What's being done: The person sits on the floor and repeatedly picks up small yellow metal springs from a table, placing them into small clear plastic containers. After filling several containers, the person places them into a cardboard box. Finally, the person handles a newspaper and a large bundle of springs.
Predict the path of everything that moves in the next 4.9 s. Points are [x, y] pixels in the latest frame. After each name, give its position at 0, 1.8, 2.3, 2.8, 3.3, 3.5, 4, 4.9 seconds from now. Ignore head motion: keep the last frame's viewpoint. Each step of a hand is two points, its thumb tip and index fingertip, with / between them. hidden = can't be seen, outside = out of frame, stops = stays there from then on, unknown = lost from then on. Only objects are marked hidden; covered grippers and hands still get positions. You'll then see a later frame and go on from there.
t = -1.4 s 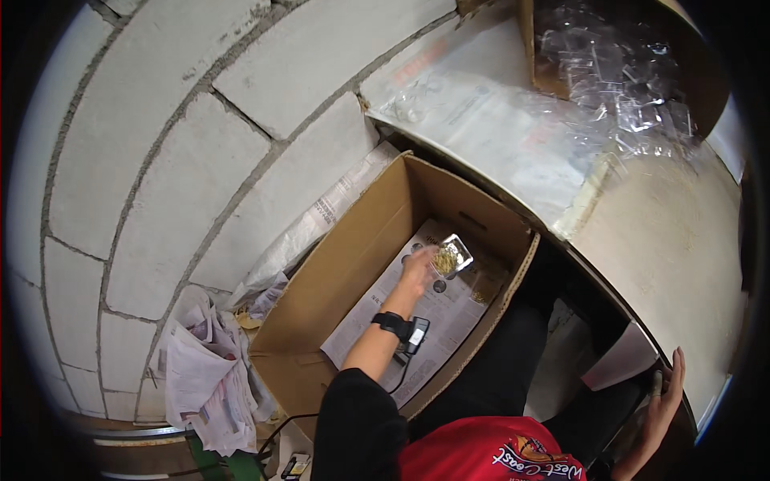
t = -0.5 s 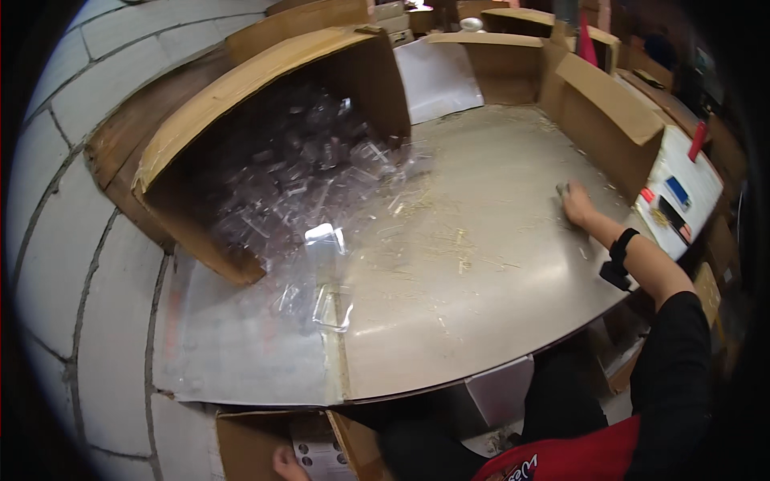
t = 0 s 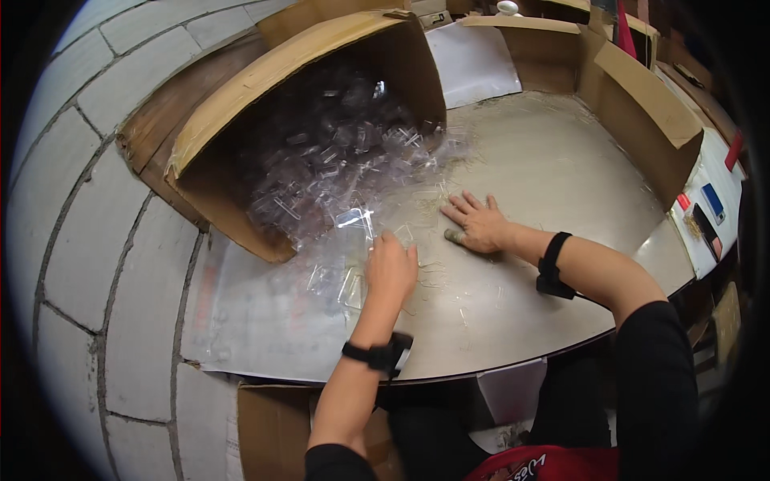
clear plastic container of springs: [398, 239] [503, 422] [498, 423] [498, 440] [482, 436] [484, 430] [457, 435] [488, 422]
bunch of small yellow springs: [451, 247] [494, 385] [495, 411] [494, 430] [471, 424] [472, 419] [452, 426] [490, 419]
left hand: [399, 255]/[384, 242] [483, 400]/[499, 395] [483, 405]/[497, 402] [485, 420]/[495, 420] [467, 420]/[483, 410] [465, 417]/[480, 407] [444, 426]/[452, 419] [472, 406]/[486, 406]
right hand: [445, 237]/[444, 208] [504, 387]/[496, 364] [522, 429]/[505, 419] [520, 439]/[506, 430] [497, 435]/[487, 419] [504, 436]/[491, 426] [478, 350]/[473, 335] [525, 329]/[497, 316]

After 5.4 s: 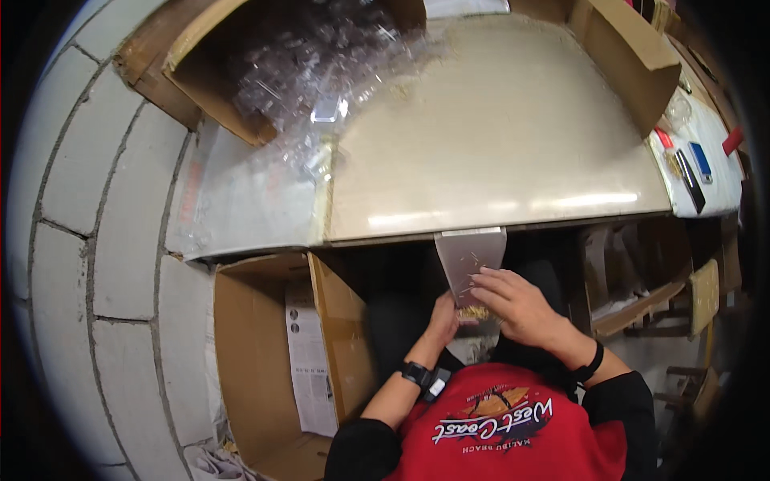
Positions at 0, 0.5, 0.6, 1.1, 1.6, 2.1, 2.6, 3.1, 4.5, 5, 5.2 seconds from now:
clear plastic container of springs: [473, 311] [454, 328] [452, 321] [447, 302] [357, 283] [309, 300] [320, 312] [291, 304] hidden hidden hidden
bunch of small yellow springs: [473, 313] [454, 329] [451, 322] [447, 303] [356, 283] [308, 302] [319, 312] [290, 306] hidden hidden hidden
bunch of small yellow springs: hidden hidden hidden hidden hidden hidden hidden hidden [450, 44] [488, 144] [506, 165]
left hand: [457, 286]/[472, 285] [446, 305]/[457, 309] [444, 300]/[454, 302] [440, 283]/[443, 274] [316, 266]/[344, 260] [278, 298]/[296, 286] [291, 307]/[310, 294] [277, 313]/[281, 307] [257, 317]/[255, 313] [357, 187]/[360, 181] [393, 135]/[390, 135]
right hand: [498, 308]/[477, 287] [495, 313]/[489, 300] [485, 312]/[479, 296] [474, 306]/[462, 284] [455, 283]/[441, 252] [377, 308]/[355, 279] [337, 318]/[324, 270] [474, 246]/[472, 214] [435, 66]/[430, 54] [484, 170]/[480, 139] [503, 186]/[496, 153]

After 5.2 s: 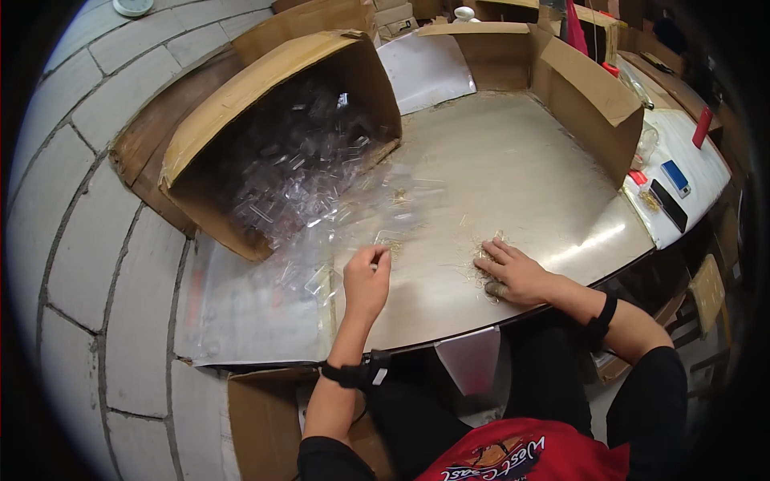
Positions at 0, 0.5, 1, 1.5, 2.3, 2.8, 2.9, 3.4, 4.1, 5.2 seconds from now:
clear plastic container of springs: [390, 244] [378, 258] [421, 334] [441, 352] [455, 403] [480, 394] [482, 394] [481, 391] [471, 416] [462, 403]
bunch of small yellow springs: [490, 263] [483, 270] [472, 279] [472, 279] [467, 295] [478, 388] [481, 389] [481, 387] [469, 412] [458, 400]
left hand: [383, 257]/[380, 256] [362, 265]/[358, 271] [396, 323]/[398, 319] [409, 345]/[424, 332] [438, 389]/[450, 387] [458, 381]/[472, 377] [459, 381]/[473, 377] [459, 379]/[474, 372] [458, 395]/[466, 391] [446, 383]/[454, 377]
right hand: [489, 284]/[480, 254] [499, 267]/[508, 240] [430, 305]/[429, 280] [433, 323]/[428, 318] [452, 296]/[449, 272] [454, 254]/[462, 236] [440, 243]/[448, 228] [495, 380]/[475, 367] [486, 406]/[472, 390] [483, 402]/[471, 387]

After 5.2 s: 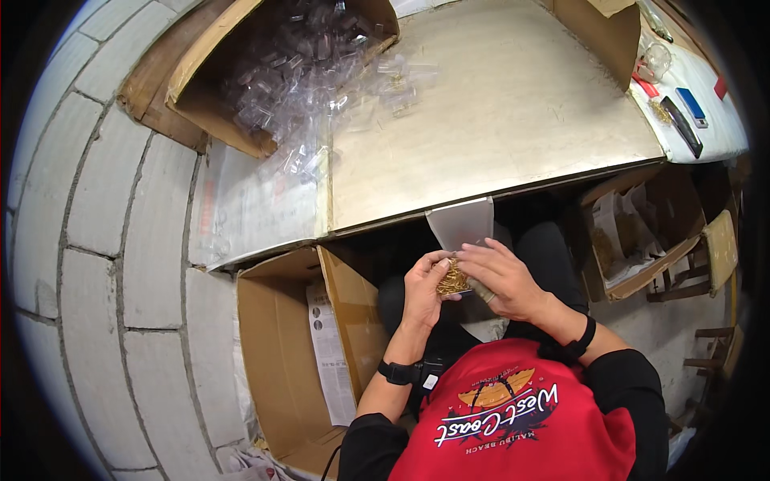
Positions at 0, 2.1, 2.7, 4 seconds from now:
clear plastic container of springs: [454, 277] [468, 279] [469, 275] [466, 273]
bunch of small yellow springs: [452, 278] [467, 279] [468, 274] [465, 272]
left hand: [441, 259]/[450, 255] [444, 260]/[465, 257] [442, 257]/[461, 253] [456, 263]/[455, 255]
right hand: [478, 283]/[463, 260] [487, 235]/[482, 234] [484, 253]/[480, 247] [477, 258]/[483, 261]

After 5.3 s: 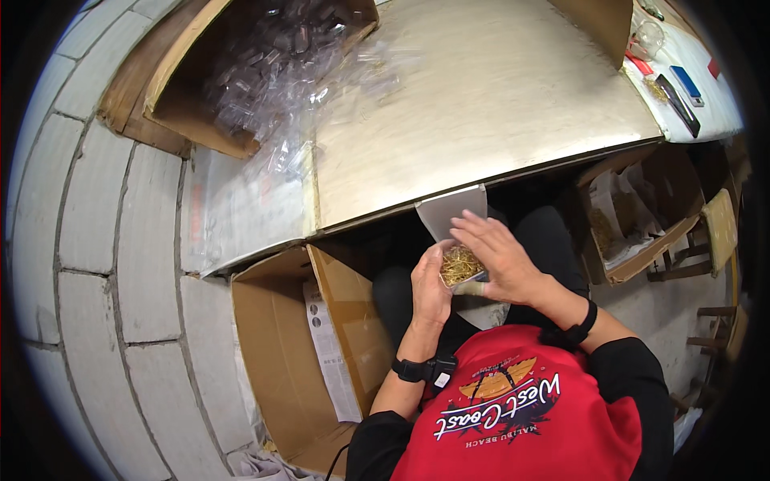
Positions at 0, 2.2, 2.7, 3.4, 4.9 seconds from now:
clear plastic container of springs: [462, 266] [471, 261] [460, 261] [415, 263] [472, 286]
bunch of small yellow springs: [460, 265] [469, 260] [460, 261] [414, 263] [471, 285]
left hand: [434, 250]/[449, 241] [462, 258]/[463, 241] [435, 247]/[451, 242] [397, 252]/[408, 245] [456, 258]/[474, 262]
right hand: [464, 281]/[460, 231] [492, 259]/[481, 231] [484, 282]/[475, 239] [572, 106]/[576, 85] [506, 259]/[494, 246]

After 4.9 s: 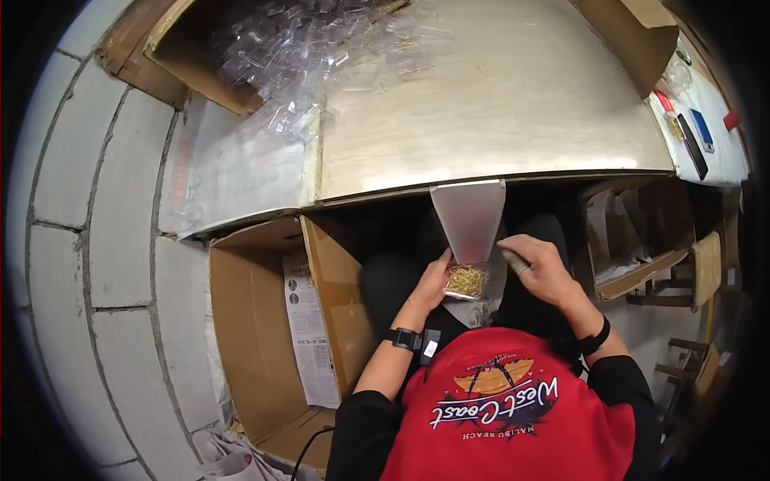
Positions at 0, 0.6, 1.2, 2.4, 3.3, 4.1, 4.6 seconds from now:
clear plastic container of springs: [466, 281] [451, 261] [468, 260] [451, 256] [287, 285] [304, 277] hidden
bunch of small yellow springs: [466, 280] [451, 260] [467, 258] [450, 254] [288, 286] [304, 278] hidden
left hand: [454, 250]/[470, 257] [444, 263]/[447, 237] [472, 269]/[459, 240] [441, 263]/[440, 230] [277, 293]/[279, 286] [302, 289]/[303, 289] [277, 281]/[282, 281]
right hand: [512, 259]/[503, 244] [490, 248]/[482, 242] [489, 247]/[492, 253] [476, 246]/[478, 248] [502, 227]/[506, 232] [487, 259]/[487, 259] [512, 305]/[511, 296]

